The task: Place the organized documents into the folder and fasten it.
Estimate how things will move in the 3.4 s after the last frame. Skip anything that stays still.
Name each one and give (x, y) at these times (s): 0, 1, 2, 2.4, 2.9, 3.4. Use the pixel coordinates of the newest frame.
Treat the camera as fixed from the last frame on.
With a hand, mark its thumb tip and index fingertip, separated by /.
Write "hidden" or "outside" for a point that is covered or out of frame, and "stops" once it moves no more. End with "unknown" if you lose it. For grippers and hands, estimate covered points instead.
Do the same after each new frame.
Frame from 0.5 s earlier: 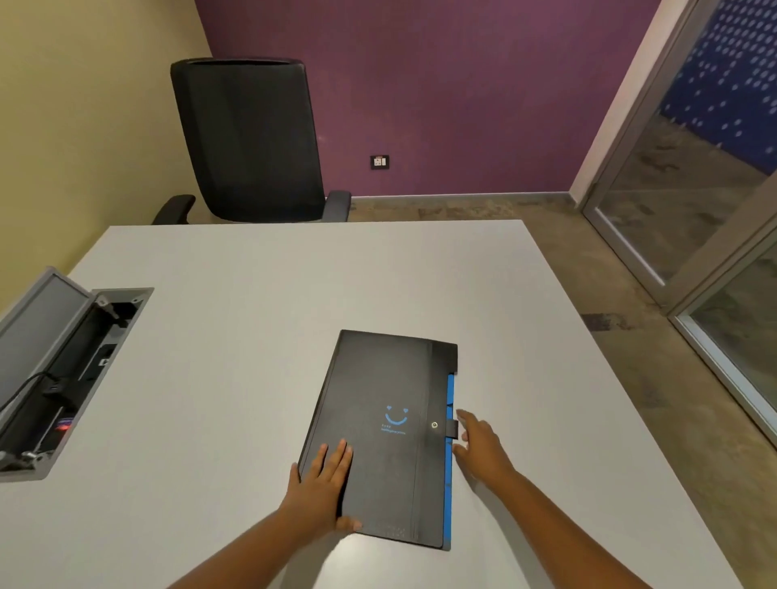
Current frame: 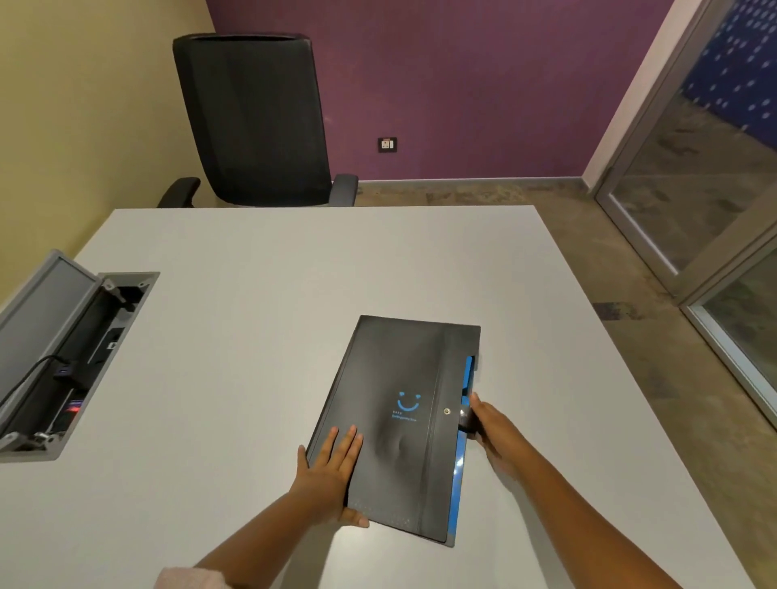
black document folder with blue smiley: (401, 420) (399, 417) (388, 376) (316, 362) (181, 371) (161, 383)
left hand: (378, 527)/(355, 429) (377, 522)/(357, 430) (328, 429)/(276, 408) (290, 430)/(297, 417) (145, 433)/(164, 427) (140, 456)/(102, 470)
right hand: (469, 395)/(459, 412) (446, 415)/(459, 429) (436, 423)/(439, 402) (373, 405)/(368, 376) (439, 440)/(427, 437) (453, 445)/(438, 449)

